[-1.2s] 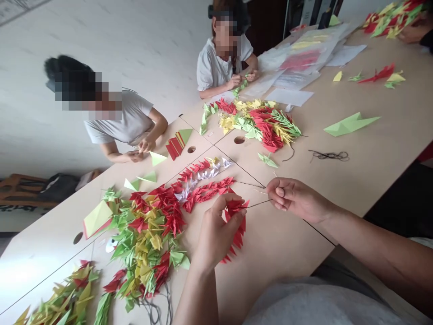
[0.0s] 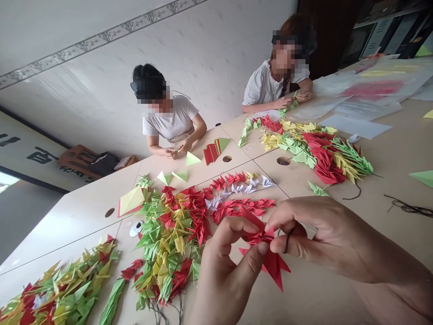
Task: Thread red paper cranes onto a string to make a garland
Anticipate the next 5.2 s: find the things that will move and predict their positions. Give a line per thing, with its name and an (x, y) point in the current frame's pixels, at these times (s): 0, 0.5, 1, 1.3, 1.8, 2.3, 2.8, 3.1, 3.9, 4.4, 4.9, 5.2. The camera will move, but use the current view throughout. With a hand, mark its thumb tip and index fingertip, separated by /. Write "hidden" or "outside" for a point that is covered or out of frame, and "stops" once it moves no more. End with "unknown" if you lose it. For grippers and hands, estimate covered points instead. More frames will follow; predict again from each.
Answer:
string of red paper cranes: (265, 248) (272, 257) (278, 262) (281, 266) (278, 268) (279, 258) (266, 261) (273, 249) (277, 245) (269, 243) (262, 238) (269, 252)
left hand: (263, 243)/(258, 238) (274, 262)/(270, 255) (280, 286)/(274, 262) (280, 280)/(280, 269) (273, 274)/(285, 269) (268, 265)/(269, 244) (261, 254)/(253, 239) (243, 240)/(246, 223) (278, 256)/(277, 236) (250, 238)/(246, 235) (245, 238)/(248, 231) (260, 246)/(245, 220)
right hand: (268, 243)/(271, 239) (282, 247)/(286, 260) (285, 256)/(290, 267) (288, 261)/(290, 274) (285, 261)/(295, 277) (276, 237)/(294, 254) (268, 262)/(283, 259) (276, 225)/(290, 242) (283, 230)/(287, 241) (290, 222)/(295, 232) (267, 241)/(277, 252) (266, 246)/(265, 235)

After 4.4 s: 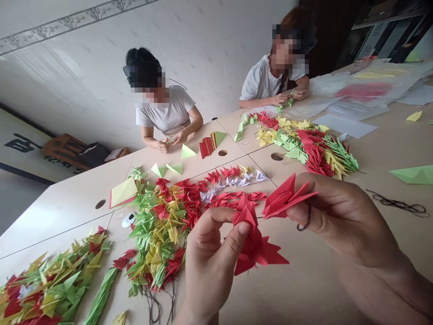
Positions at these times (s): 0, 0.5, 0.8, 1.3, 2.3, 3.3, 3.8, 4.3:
string of red paper cranes: (260, 227) (255, 224) (260, 236) (266, 215) (258, 237) (267, 238) (275, 232) (275, 221)
left hand: (243, 224)/(239, 221) (238, 224)/(241, 218) (252, 231)/(239, 207) (280, 254)/(237, 192) (240, 221)/(243, 217) (258, 239)/(240, 209) (256, 236)/(249, 213) (252, 238)/(256, 217)
right hand: (282, 206)/(285, 216) (259, 226)/(268, 235) (258, 231)/(257, 221) (282, 197)/(284, 209) (263, 230)/(265, 234) (261, 235)/(262, 235) (272, 216)/(275, 225) (276, 205)/(286, 214)

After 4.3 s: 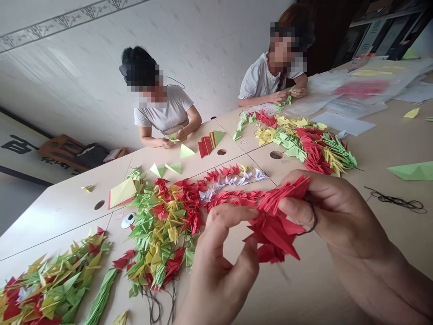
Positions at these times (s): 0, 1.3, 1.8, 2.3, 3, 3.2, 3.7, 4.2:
string of red paper cranes: (274, 219) (263, 229) (262, 230) (267, 236) (271, 220) (265, 215) stops
left hand: (251, 237)/(254, 216) (243, 225)/(230, 215) (252, 233)/(248, 218) (260, 237)/(259, 224) (268, 244)/(248, 204) (256, 230)/(235, 196) (245, 224)/(227, 206) (247, 231)/(243, 224)
right hand: (274, 204)/(285, 213) (281, 227)/(280, 228) (263, 223)/(271, 226) (263, 227)/(259, 220) (279, 199)/(279, 212) (280, 201)/(280, 213) (289, 230)/(272, 224) (282, 212)/(262, 202)

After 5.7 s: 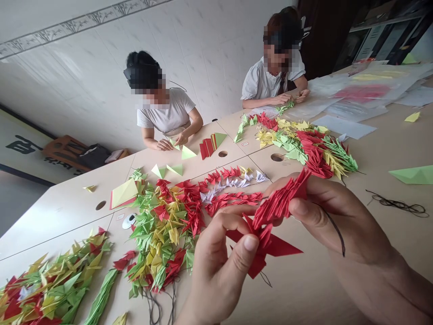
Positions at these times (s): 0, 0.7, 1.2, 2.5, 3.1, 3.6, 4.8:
string of red paper cranes: (271, 219) (275, 229) (276, 223) (270, 232) (264, 221) (265, 221) (260, 222)
left hand: (249, 236)/(250, 242) (265, 254)/(246, 245) (266, 257)/(247, 231) (239, 227)/(239, 218) (252, 233)/(246, 214) (244, 226)/(245, 211) (252, 231)/(250, 220)
right hand: (285, 199)/(276, 209) (285, 212)/(271, 219) (293, 207)/(288, 223) (285, 234)/(280, 240) (266, 217)/(267, 223) (267, 219)/(271, 220) (261, 218)/(251, 223)

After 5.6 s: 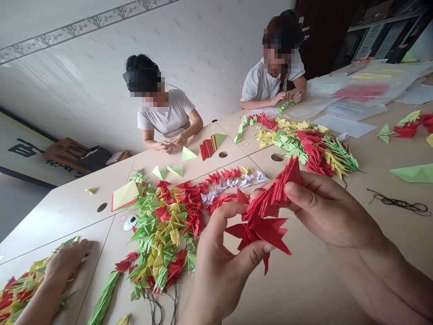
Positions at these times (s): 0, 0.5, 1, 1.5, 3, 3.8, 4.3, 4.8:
string of red paper cranes: (267, 210) (265, 214) (262, 217) (274, 236) (268, 211) (266, 211) (273, 198) (270, 203)
left hand: (267, 241)/(248, 209) (257, 233)/(251, 220) (235, 230)/(237, 225) (233, 223)/(232, 223) (240, 222)/(237, 210) (252, 230)/(240, 203) (263, 234)/(242, 199) (251, 233)/(245, 217)
right hand: (280, 184)/(267, 193) (285, 197)/(265, 202) (283, 184)/(261, 197) (316, 241)/(279, 234) unknown

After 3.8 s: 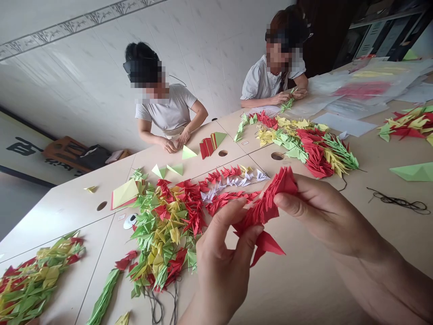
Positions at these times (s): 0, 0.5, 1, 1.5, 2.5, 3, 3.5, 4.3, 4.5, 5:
string of red paper cranes: (265, 209) (273, 196) (270, 201) (302, 262) (264, 203) (261, 210) (266, 213) (285, 200) (287, 198) (281, 206)
left hand: (252, 228)/(240, 201) (263, 232)/(242, 198) (251, 231)/(245, 215) (239, 225)/(231, 223) (237, 227)/(224, 217) (235, 236)/(238, 231) (245, 247)/(249, 230) (257, 238)/(264, 235) (261, 243)/(265, 234) (251, 235)/(246, 209)
right hand: (271, 195)/(271, 208) (292, 166)/(279, 173) (292, 178)/(276, 184) (348, 301)/(308, 257) (283, 173)/(272, 183) (269, 174)/(259, 182) (281, 171)/(275, 195) (307, 177)/(290, 189) (309, 178)/(295, 193) (303, 183)/(291, 200)

